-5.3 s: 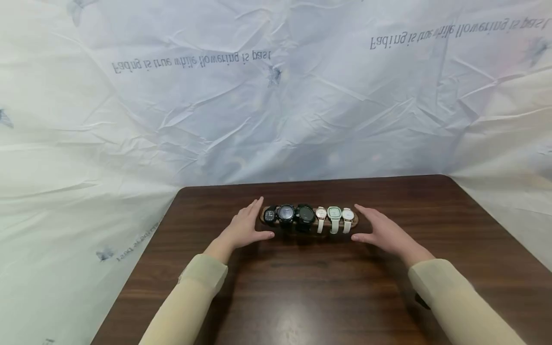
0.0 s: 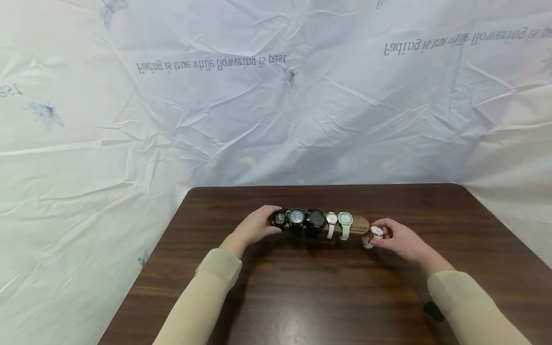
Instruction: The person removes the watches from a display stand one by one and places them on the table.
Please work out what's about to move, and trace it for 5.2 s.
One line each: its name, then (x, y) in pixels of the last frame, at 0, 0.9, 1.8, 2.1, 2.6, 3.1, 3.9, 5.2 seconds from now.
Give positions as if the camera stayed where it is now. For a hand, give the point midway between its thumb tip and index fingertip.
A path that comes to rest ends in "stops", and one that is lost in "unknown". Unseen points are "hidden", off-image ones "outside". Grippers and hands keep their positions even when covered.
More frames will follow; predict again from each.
white round-faced watch: (374, 235) (381, 247) (387, 254) (381, 257) stops
right hand: (376, 235) (387, 248) (399, 257) (399, 259) (396, 259) (395, 258) (385, 233) (354, 219)

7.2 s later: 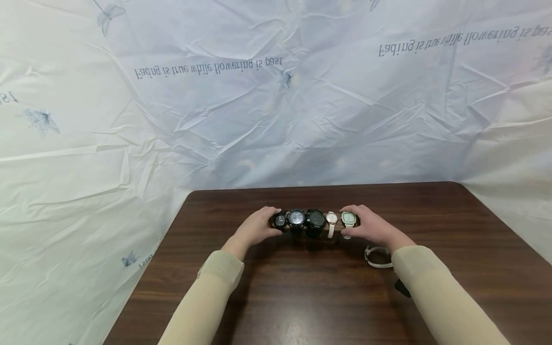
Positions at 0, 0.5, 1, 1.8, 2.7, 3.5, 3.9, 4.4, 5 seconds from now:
pale green digital watch: (348, 220) (351, 221) (357, 222) (366, 223) (378, 231) (357, 248) (349, 253) (345, 259) (345, 260)
right hand: (344, 222) (346, 223) (352, 223) (365, 224) (378, 231) (362, 249) (358, 256) (356, 261) (357, 256)

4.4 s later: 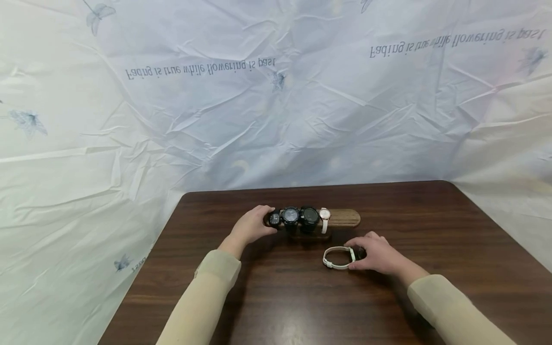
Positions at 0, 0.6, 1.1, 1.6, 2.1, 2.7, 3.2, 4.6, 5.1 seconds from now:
rose-gold watch with pale strap: (324, 217) (324, 217) (324, 217) (324, 217) (324, 217) (326, 216) (338, 216) (350, 215) (359, 218)
right hand: (350, 260) (350, 255) (348, 239) (341, 220) (330, 217) (328, 219) (341, 220) (351, 218) (359, 222)

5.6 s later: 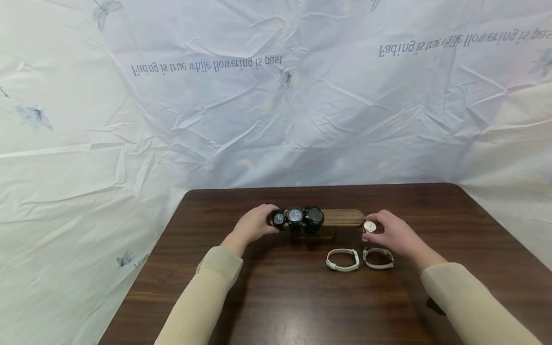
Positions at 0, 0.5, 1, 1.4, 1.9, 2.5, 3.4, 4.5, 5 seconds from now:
rose-gold watch with pale strap: (369, 228) (356, 235) (339, 239) (324, 246) (312, 254) (306, 258) stops
right hand: (367, 231) (355, 237) (339, 241) (325, 248) (317, 255) (315, 259) (317, 258) (332, 236) (342, 223)

